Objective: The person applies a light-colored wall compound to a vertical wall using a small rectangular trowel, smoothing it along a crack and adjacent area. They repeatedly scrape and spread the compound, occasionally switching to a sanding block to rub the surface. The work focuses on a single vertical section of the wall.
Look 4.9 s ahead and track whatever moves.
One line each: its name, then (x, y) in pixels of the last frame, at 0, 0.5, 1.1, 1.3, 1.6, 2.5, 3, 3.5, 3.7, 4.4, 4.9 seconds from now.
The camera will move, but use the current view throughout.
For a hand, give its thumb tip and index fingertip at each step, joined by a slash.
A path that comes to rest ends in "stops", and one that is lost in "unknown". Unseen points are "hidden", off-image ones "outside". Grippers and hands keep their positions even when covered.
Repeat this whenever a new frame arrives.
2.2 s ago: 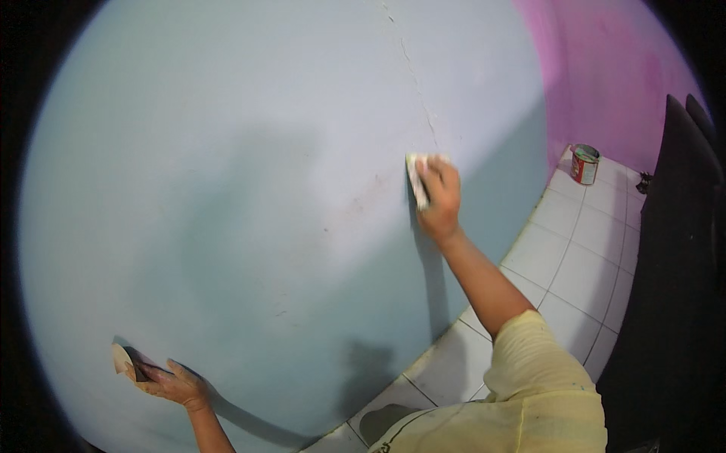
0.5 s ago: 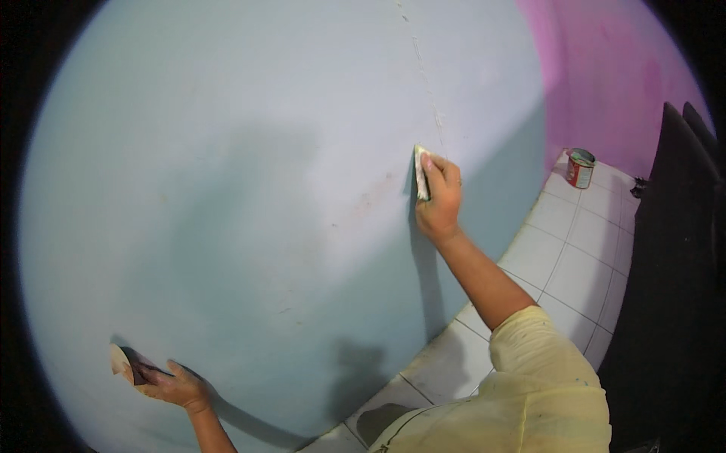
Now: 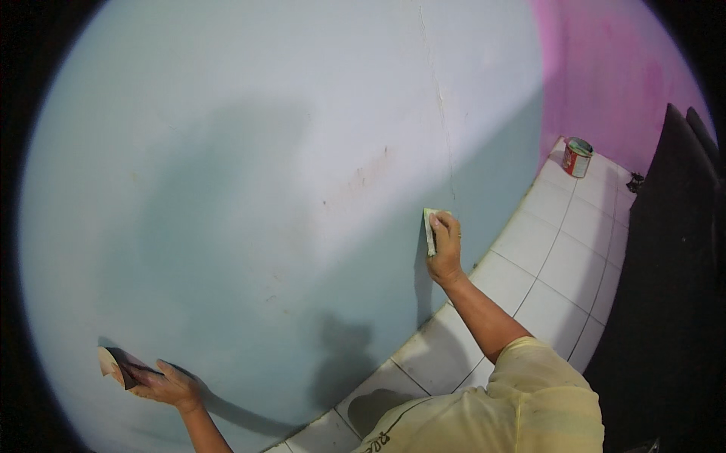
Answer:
green rectangular scraper: (431, 231) (438, 229) (431, 239) (430, 238) (412, 261) (434, 229) (454, 213) (435, 205) (462, 196) (483, 200) (469, 245)
right hand: (440, 227)/(438, 209) (441, 235)/(443, 218) (430, 250)/(437, 234) (430, 245)/(438, 231) (416, 270)/(422, 253) (438, 235)/(442, 219) (445, 224)/(450, 213) (443, 210)/(448, 199) (451, 204)/(459, 195) (488, 186)/(492, 188) (474, 236)/(475, 250)

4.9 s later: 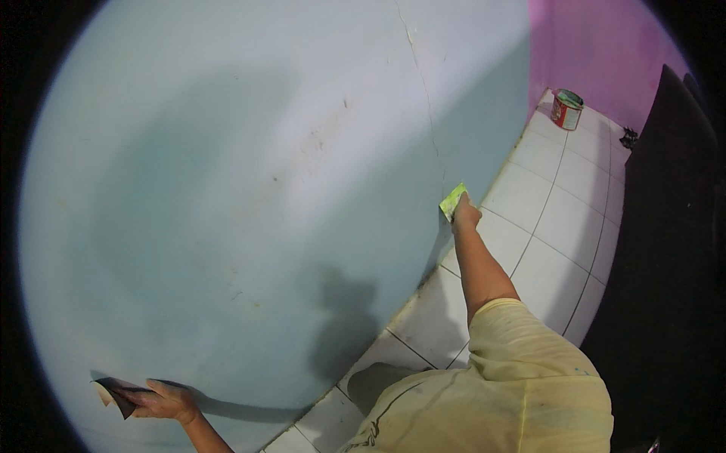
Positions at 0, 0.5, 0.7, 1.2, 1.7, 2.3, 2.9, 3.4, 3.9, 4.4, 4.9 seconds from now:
green rectangular scraper: (456, 203) (453, 194) (461, 195) (438, 192) (453, 185) (449, 195) (430, 167) (449, 181) (446, 182) (460, 147) (463, 195)
right hand: (461, 193)/(462, 208) (455, 182)/(465, 196) (455, 181)/(469, 198) (439, 179)/(450, 191) (445, 166)/(467, 181) (448, 181)/(456, 193) (433, 152)/(453, 165) (449, 161)/(463, 175) (442, 164)/(457, 178) (460, 169)/(462, 150) (460, 196)/(465, 183)

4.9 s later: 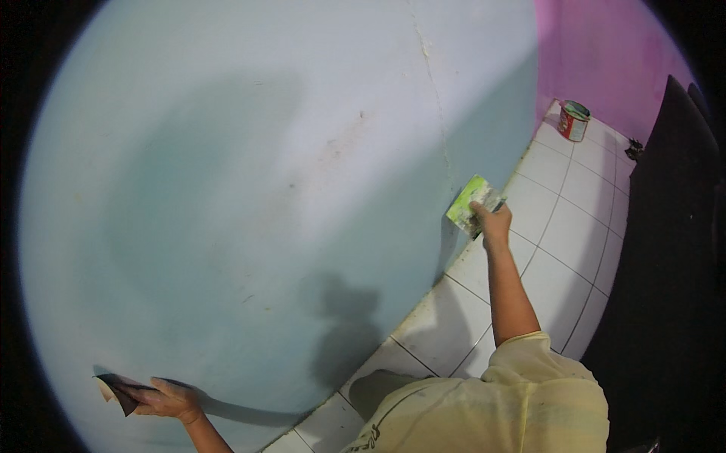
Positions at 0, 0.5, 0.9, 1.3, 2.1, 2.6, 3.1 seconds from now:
green rectangular scraper: (475, 206) (454, 204) (452, 204) (441, 200) (449, 200) (435, 179) (451, 198)
right hand: (473, 207)/(479, 194) (463, 176)/(477, 189) (461, 173)/(464, 191) (457, 166)/(460, 187) (460, 167)/(460, 187) (453, 147)/(456, 168) (461, 165)/(463, 188)

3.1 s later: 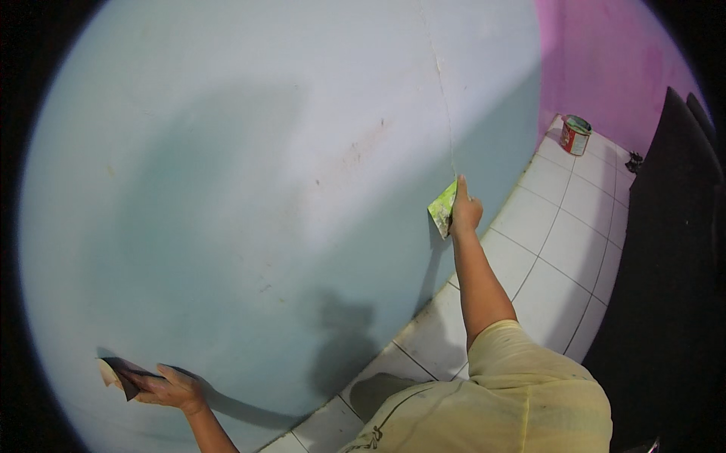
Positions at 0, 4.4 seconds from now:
green rectangular scraper: (447, 208) (251, 447)
left hand: (155, 363)/(124, 372) outside/(260, 450)
right hand: (457, 178)/(459, 199) (102, 314)/(87, 245)

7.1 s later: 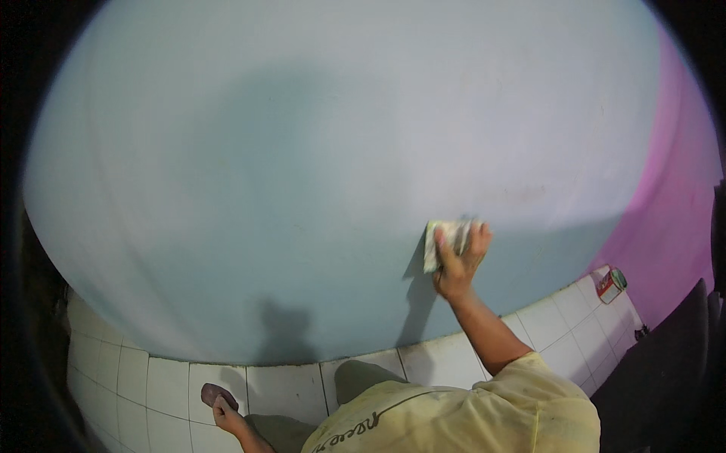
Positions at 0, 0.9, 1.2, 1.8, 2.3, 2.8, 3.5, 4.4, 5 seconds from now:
green rectangular scraper: (449, 245) (508, 250) (504, 211) (452, 325) (540, 234) (535, 221) (564, 261) (523, 308) (544, 230)
left hand: (218, 397)/(220, 397) (214, 399)/(216, 400) (217, 394)/(217, 395) (224, 391)/(221, 390) outside (221, 451)/outside (221, 448)/(216, 452) (217, 442)/(204, 442) (219, 447)/(206, 449)
right hand: (435, 251)/(438, 231) (503, 260)/(503, 238) (492, 224)/(492, 205) (464, 327)/(461, 326) (540, 238)/(550, 222) (539, 224)/(549, 208) (569, 254)/(571, 250) (531, 305)/(527, 296) (533, 232)/(540, 221)

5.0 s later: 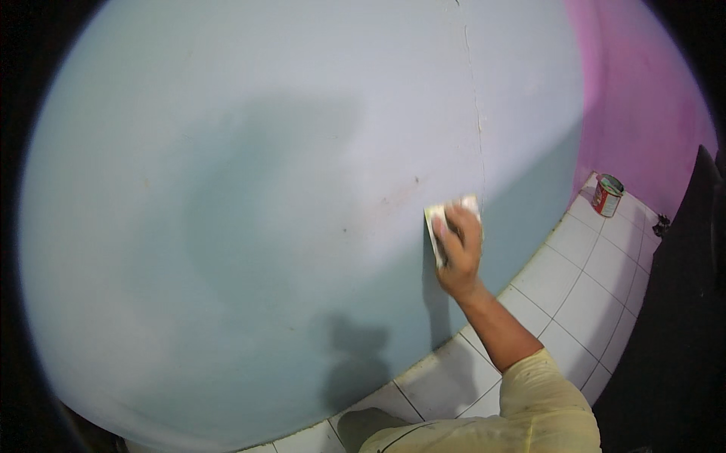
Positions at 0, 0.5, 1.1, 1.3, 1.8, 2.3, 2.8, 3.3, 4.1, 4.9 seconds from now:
green rectangular scraper: (451, 229) (429, 258) (367, 286) (347, 184) (458, 355) (338, 344) (338, 348) (292, 326) (379, 352) (141, 370)
right hand: (439, 237)/(437, 222) (411, 279)/(405, 262) (350, 294)/(335, 283) (345, 196)/(331, 179) (438, 368)/(434, 364) (340, 362)/(319, 355) (332, 351)/(312, 344) (297, 333)/(268, 329) (381, 354)/(373, 339) (143, 353)/(115, 344)

